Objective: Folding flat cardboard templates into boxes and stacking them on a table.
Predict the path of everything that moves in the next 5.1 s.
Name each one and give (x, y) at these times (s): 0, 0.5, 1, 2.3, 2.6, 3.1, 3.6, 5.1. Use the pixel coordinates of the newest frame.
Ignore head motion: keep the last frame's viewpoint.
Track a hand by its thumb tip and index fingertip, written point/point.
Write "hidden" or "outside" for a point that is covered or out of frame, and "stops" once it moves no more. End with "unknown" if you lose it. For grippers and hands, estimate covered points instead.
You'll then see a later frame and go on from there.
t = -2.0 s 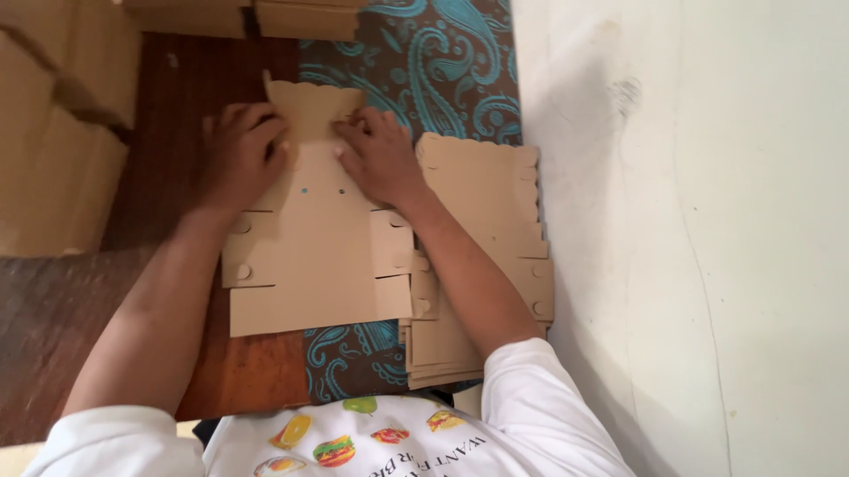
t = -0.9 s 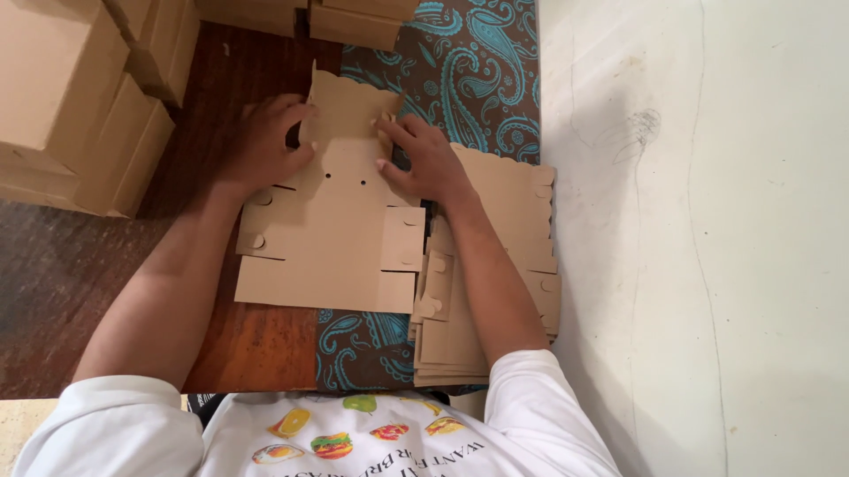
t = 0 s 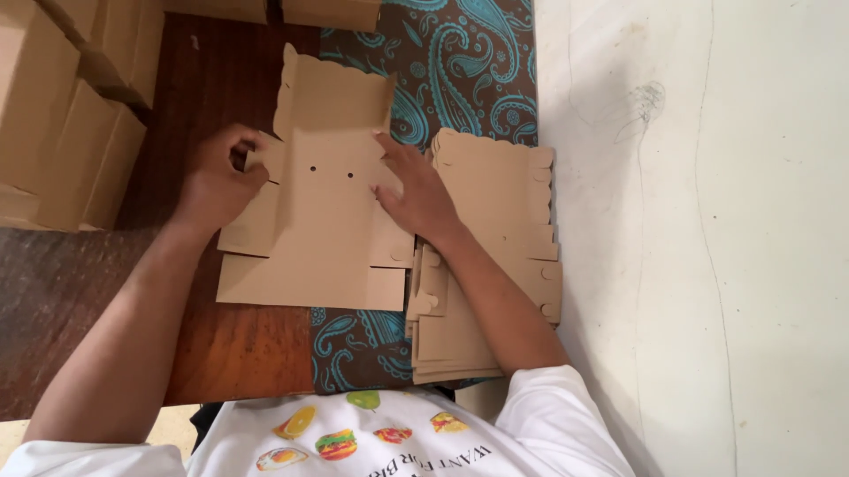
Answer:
brown cardboard box template: (329, 187) (334, 190) (336, 188) (348, 181) (343, 187) (338, 179) (335, 183) (340, 156)
left hand: (256, 172)/(258, 147) (288, 188)/(299, 182) (289, 184)/(295, 172) (287, 186)/(281, 167) (294, 194)/(277, 161) (295, 181)/(295, 179) (290, 227)/(305, 203) (241, 251)/(276, 198)
right hand: (377, 190)/(378, 134) (378, 180)/(380, 167) (370, 201)/(358, 181) (398, 182)/(411, 178) (404, 191)/(405, 159) (384, 213)/(381, 188) (377, 221)/(374, 196) (431, 244)/(401, 205)

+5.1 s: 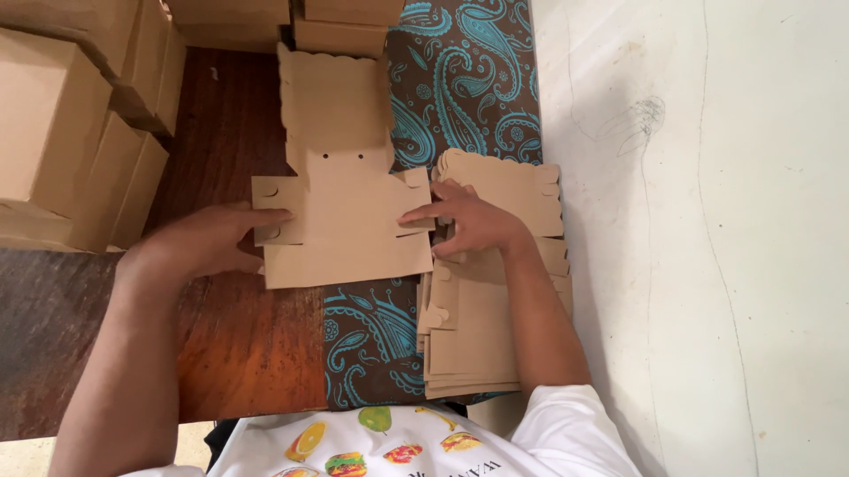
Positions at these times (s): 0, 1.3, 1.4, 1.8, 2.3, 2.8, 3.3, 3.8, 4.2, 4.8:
brown cardboard box template: (344, 174) (339, 172) (338, 171) (336, 170) (336, 169) (346, 167) (342, 179) (342, 180) (340, 200) (343, 223)
left hand: (248, 269)/(282, 217) (291, 255)/(303, 202) (293, 257)/(301, 203) (313, 267)/(306, 200) (328, 265)/(317, 193) (323, 271)/(333, 223) (292, 257)/(278, 254) (291, 265)/(286, 247) (286, 258)/(275, 265) (319, 284)/(308, 291)
right hand: (435, 258)/(405, 220) (424, 265)/(405, 233) (422, 263)/(404, 231) (386, 255)/(386, 225) (382, 246)/(386, 213) (392, 238)/(380, 229) (394, 229)/(388, 226) (406, 195)/(401, 178) (416, 194)/(410, 194) (401, 199)/(394, 166)

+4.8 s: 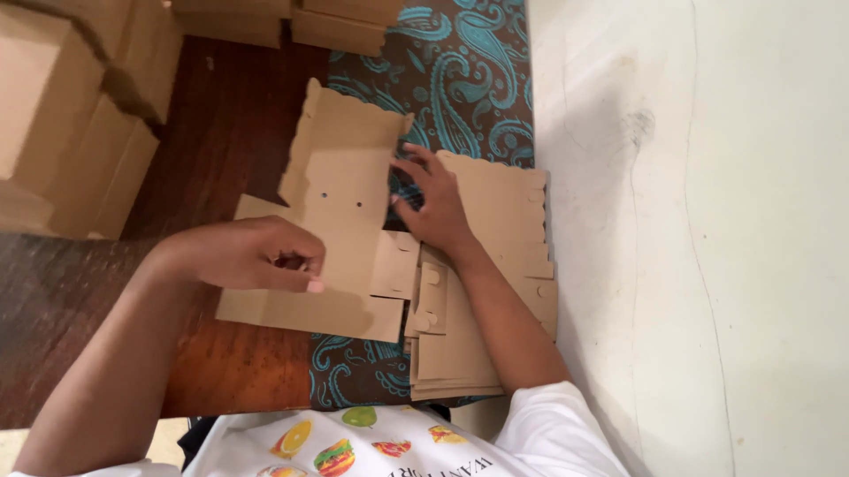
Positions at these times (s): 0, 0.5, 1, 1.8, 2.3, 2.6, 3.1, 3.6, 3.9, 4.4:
brown cardboard box template: (337, 217) (337, 217) (331, 229) (336, 229) (341, 231) stops
left hand: (311, 277)/(298, 284) (382, 161)/(389, 122) (389, 139)/(406, 110) (376, 132)/(381, 126) (382, 142)/(383, 138) (387, 147)/(390, 143) (388, 147)/(390, 140) (386, 149)/(391, 142) stops
right hand: (395, 196)/(390, 162) (399, 196)/(394, 164) (400, 201)/(394, 173) (404, 178)/(398, 166) (393, 159)/(393, 147) (396, 152)/(395, 140) (399, 156)/(401, 136) (392, 154)/(388, 140) stops

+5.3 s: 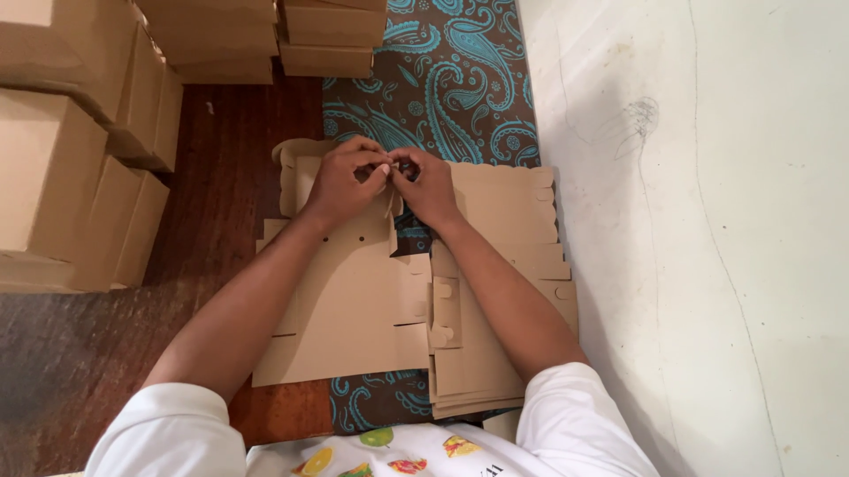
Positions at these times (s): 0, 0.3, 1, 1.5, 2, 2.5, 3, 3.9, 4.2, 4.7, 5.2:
left hand: (384, 171)/(389, 164) (380, 168)/(391, 159) (385, 175)/(387, 167) (379, 169)/(383, 166) (293, 160)/(279, 129) (276, 165)/(280, 128) (262, 158)/(260, 123) (295, 150)/(289, 129) (309, 160)/(310, 149) (297, 161)/(297, 145) (291, 162)/(290, 148)
right hand: (392, 171)/(388, 158) (396, 160)/(394, 153) (397, 164)/(397, 155) (386, 168)/(390, 157) (392, 158)/(393, 146) (352, 178)/(333, 145) (324, 205)/(298, 167) (325, 215)/(307, 186) (331, 202)/(325, 180) (330, 189)/(313, 147) (328, 190)/(315, 152)

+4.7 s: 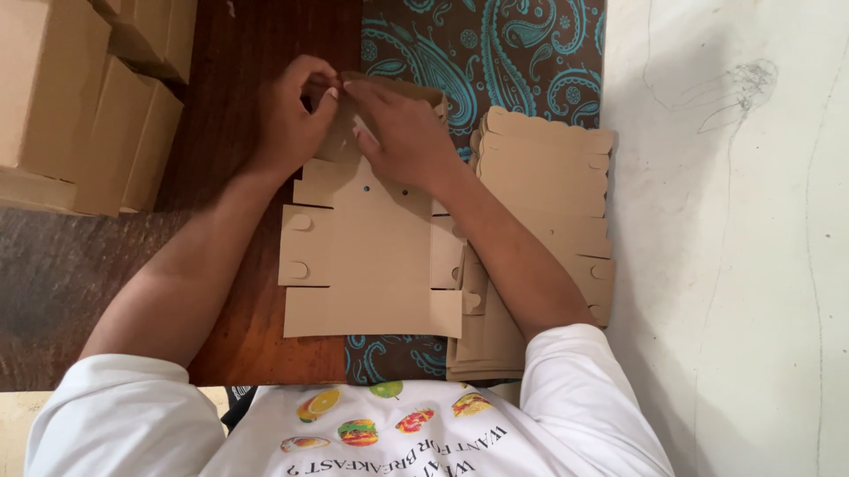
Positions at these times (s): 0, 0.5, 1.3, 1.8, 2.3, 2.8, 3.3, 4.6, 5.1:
left hand: (330, 98)/(331, 79) (322, 99)/(323, 83) (326, 85)/(323, 75) (321, 91)/(314, 69) (325, 88)/(328, 81) (332, 91)/(333, 83) (329, 102)/(326, 81) (320, 92)/(317, 71) (458, 287)/(448, 245)
right hand: (362, 133)/(350, 83) (359, 134)/(351, 90) (354, 145)/(338, 83) (356, 151)/(337, 86) (350, 159)/(340, 87) (353, 155)/(337, 91) (351, 163)/(341, 122) (435, 210)/(427, 175) (441, 202)/(434, 188)

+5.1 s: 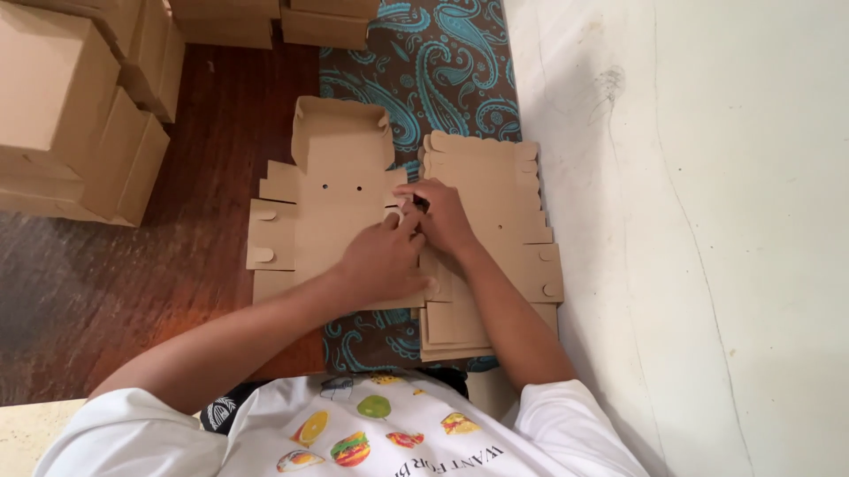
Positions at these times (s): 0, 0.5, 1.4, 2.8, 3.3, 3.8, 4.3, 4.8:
brown cardboard box template: (340, 207) (339, 200) (333, 196) (329, 198) (329, 198) (321, 198) (328, 195) (333, 196)
left hand: (424, 279)/(412, 243) (419, 238)/(397, 207) (384, 211)/(380, 162) (382, 206)/(389, 175) (389, 210)/(396, 175) (379, 195)/(387, 181) (391, 212)/(399, 194) (397, 211)/(406, 195)
right hand: (401, 205)/(393, 194) (404, 199)/(396, 178) (397, 209)/(401, 168) (404, 213)/(401, 175) (408, 226)/(400, 194) (402, 191)/(407, 171) (408, 200)/(409, 175) (411, 202)/(412, 181)

